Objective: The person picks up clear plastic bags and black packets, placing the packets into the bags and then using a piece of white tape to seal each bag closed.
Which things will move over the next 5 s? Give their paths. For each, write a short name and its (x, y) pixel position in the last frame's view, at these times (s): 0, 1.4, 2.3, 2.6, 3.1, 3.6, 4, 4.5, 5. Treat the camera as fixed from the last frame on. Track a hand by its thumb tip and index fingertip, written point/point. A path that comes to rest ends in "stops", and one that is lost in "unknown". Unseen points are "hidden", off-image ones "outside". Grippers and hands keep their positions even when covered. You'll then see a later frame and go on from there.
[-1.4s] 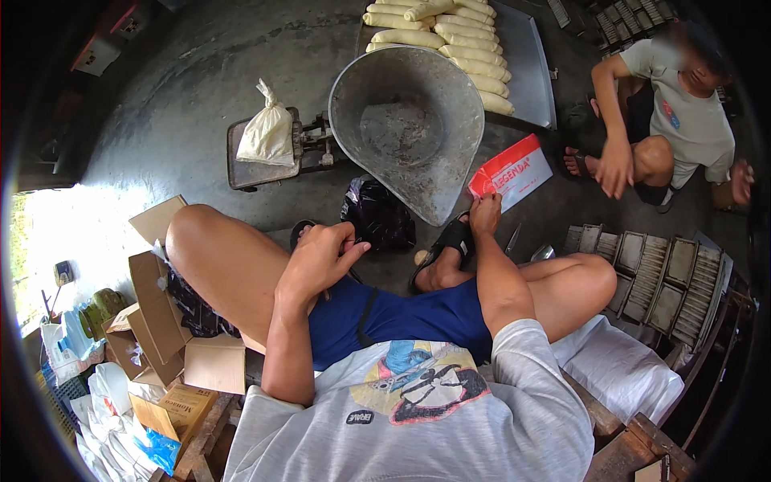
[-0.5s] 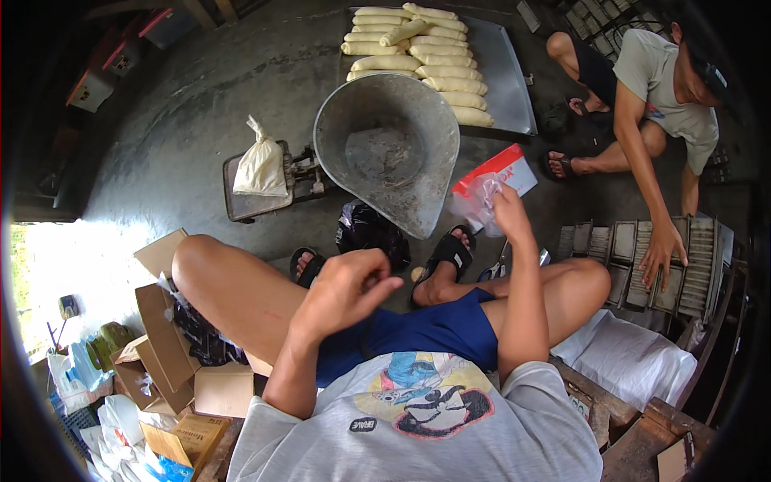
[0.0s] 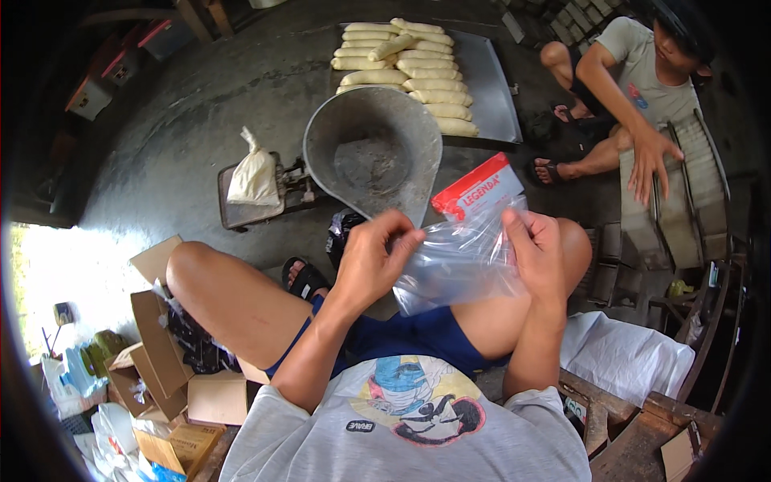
small clear plastic bag: (461, 261) (270, 269) (295, 209) (290, 230) (326, 261) (327, 216) (384, 208) (454, 180) (416, 185)
left hand: (411, 230)/(400, 230) (316, 244)/(327, 239) (324, 226)/(308, 233) (305, 230)/(309, 222) (359, 274)/(347, 250) (319, 231)/(313, 213) (381, 243)/(345, 201) (404, 179)/(393, 184) (367, 132)/(352, 146)
right hand: (498, 223)/(491, 230) (399, 238)/(394, 233) (411, 209)/(423, 207) (400, 220)/(402, 216) (405, 258)/(416, 233) (407, 212)/(412, 191) (422, 227)/(417, 205) (435, 248)/(424, 232) (401, 251)/(405, 243)

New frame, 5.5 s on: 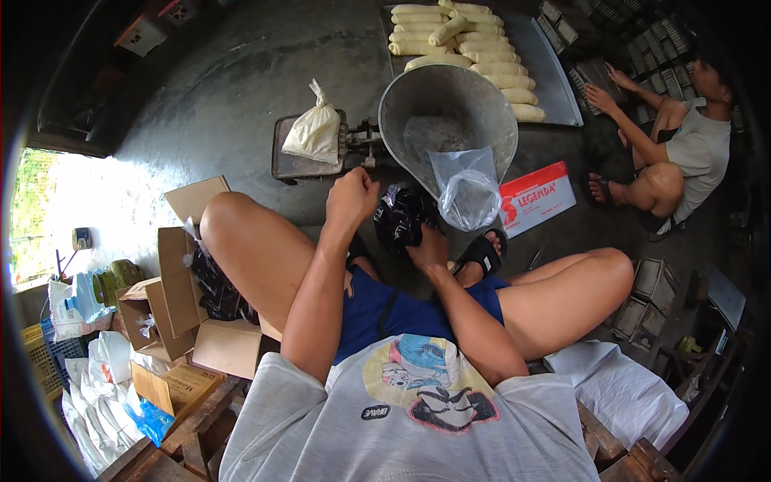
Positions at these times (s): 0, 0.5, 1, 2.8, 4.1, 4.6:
large glossy bag of black paste: (406, 219) (464, 284) (398, 343) (578, 366) (461, 273) (453, 263)
left hand: (375, 186)/(367, 187) (416, 345)/(456, 255) (404, 364)/(417, 314) (512, 405)/(522, 256) (500, 278)/(492, 241) (498, 263)/(505, 244)
right hand: (410, 242)/(419, 228) (452, 257)/(485, 216) (469, 303)/(419, 225) (459, 356)/(459, 271) (470, 317)/(478, 264) (478, 297)/(480, 265)

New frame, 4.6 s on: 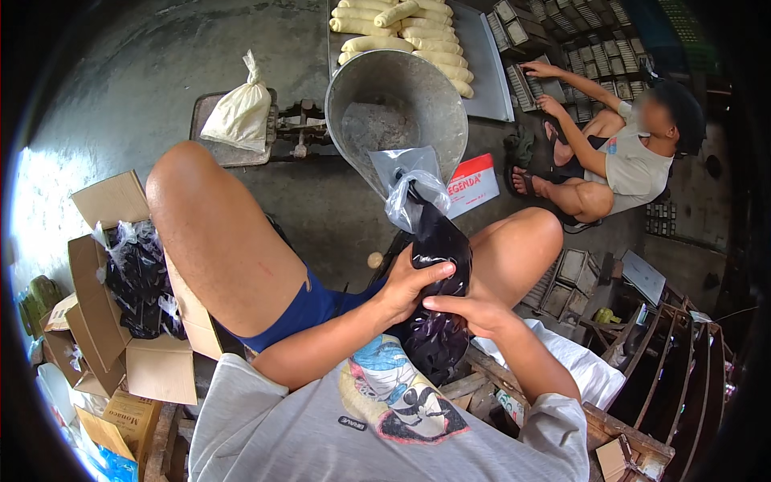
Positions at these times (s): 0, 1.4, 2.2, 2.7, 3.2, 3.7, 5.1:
right hand: (432, 300)/(427, 265) (440, 282)/(433, 258) (422, 287)/(426, 288) (423, 287)/(422, 284) (431, 295)/(427, 283) (426, 291)/(424, 286) (421, 288)/(420, 283)

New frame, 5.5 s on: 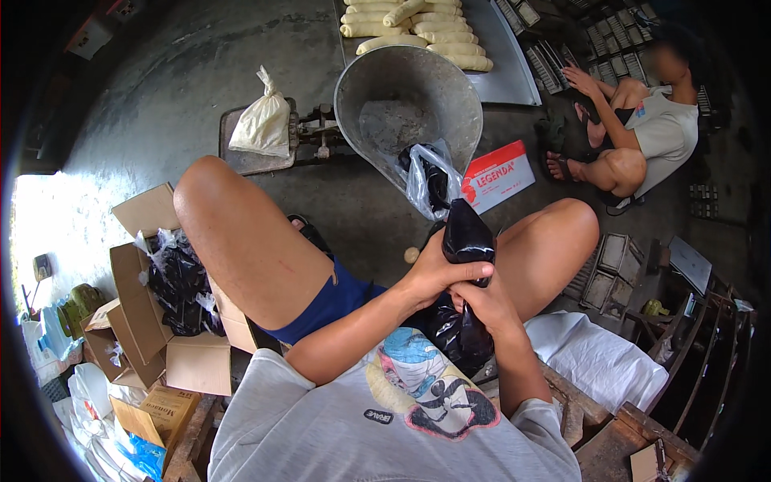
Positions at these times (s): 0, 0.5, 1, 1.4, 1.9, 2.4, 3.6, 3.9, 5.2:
small clear plastic bag: (430, 178) (430, 178) (430, 178) (430, 178) (430, 178) (430, 178) (431, 179) (433, 179) (495, 151)
large glossy bag of black paste: (465, 287) (464, 288) (460, 288) (431, 292) (368, 229) (368, 221) (398, 249) stops
left hand: (489, 269)/(482, 236) (489, 268)/(482, 238) (485, 264)/(477, 236) (449, 284)/(419, 228) (366, 202)/(348, 189) (360, 182)/(337, 167) (414, 169)/(410, 159) (408, 194)/(404, 191) (433, 90)/(424, 80)
right hand: (449, 280)/(451, 273) (450, 281)/(451, 275) (447, 282)/(447, 277) (413, 299)/(405, 273) (364, 228)/(369, 215) (372, 204)/(378, 190) (450, 168)/(445, 165) (466, 206)/(469, 198) (544, 146)/(548, 140)

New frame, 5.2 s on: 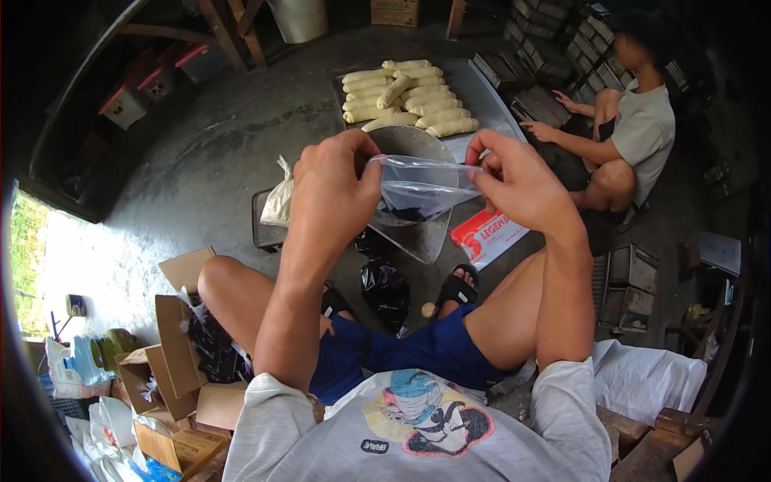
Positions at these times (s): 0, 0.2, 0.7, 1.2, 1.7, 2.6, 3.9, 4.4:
small clear plastic bag: (419, 190) (426, 205) (389, 275) (431, 284) (496, 328) (452, 298) (384, 246) (371, 242)
left hand: (374, 160)/(370, 155) (375, 152)/(379, 158) (381, 324)/(417, 247) (451, 341)/(455, 330) (447, 382)/(468, 365) (453, 321)/(457, 310) (379, 290)/(380, 281) (367, 273)/(364, 255)
right hand: (477, 178)/(481, 172) (483, 244)/(497, 156) (367, 310)/(375, 322) (408, 297)/(414, 314) (499, 322)/(437, 318) (414, 269)/(437, 246) (371, 227)/(363, 221) (361, 250)/(363, 249)

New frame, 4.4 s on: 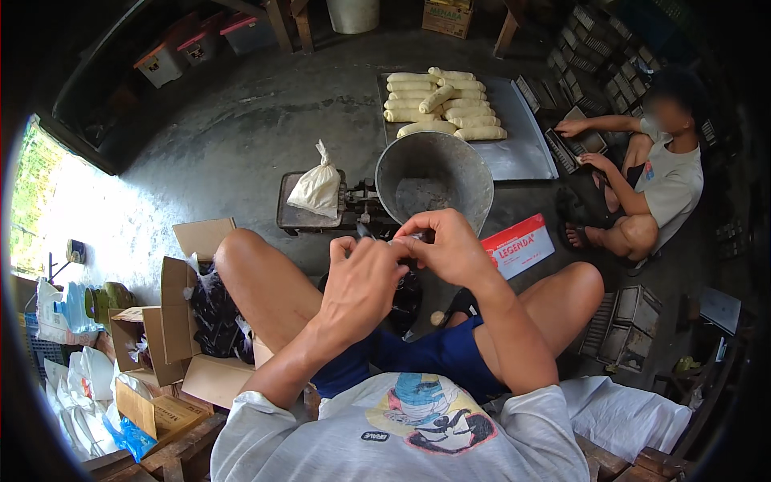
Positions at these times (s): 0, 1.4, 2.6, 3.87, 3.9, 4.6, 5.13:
small clear plastic bag: (404, 241) (413, 229) (414, 222) hidden hidden hidden hidden
left hand: (400, 269)/(401, 252) (398, 261)/(390, 235) (423, 292)/(406, 307) (182, 286)/(151, 292) (186, 281)/(159, 284) (228, 327)/(225, 316) (254, 227)/(250, 228)
right hand: (396, 247)/(396, 246) (412, 227)/(432, 228) (418, 198)/(433, 207) (555, 222)/(539, 207) (574, 218)/(560, 203) (500, 248)/(503, 249) (479, 268)/(484, 260)

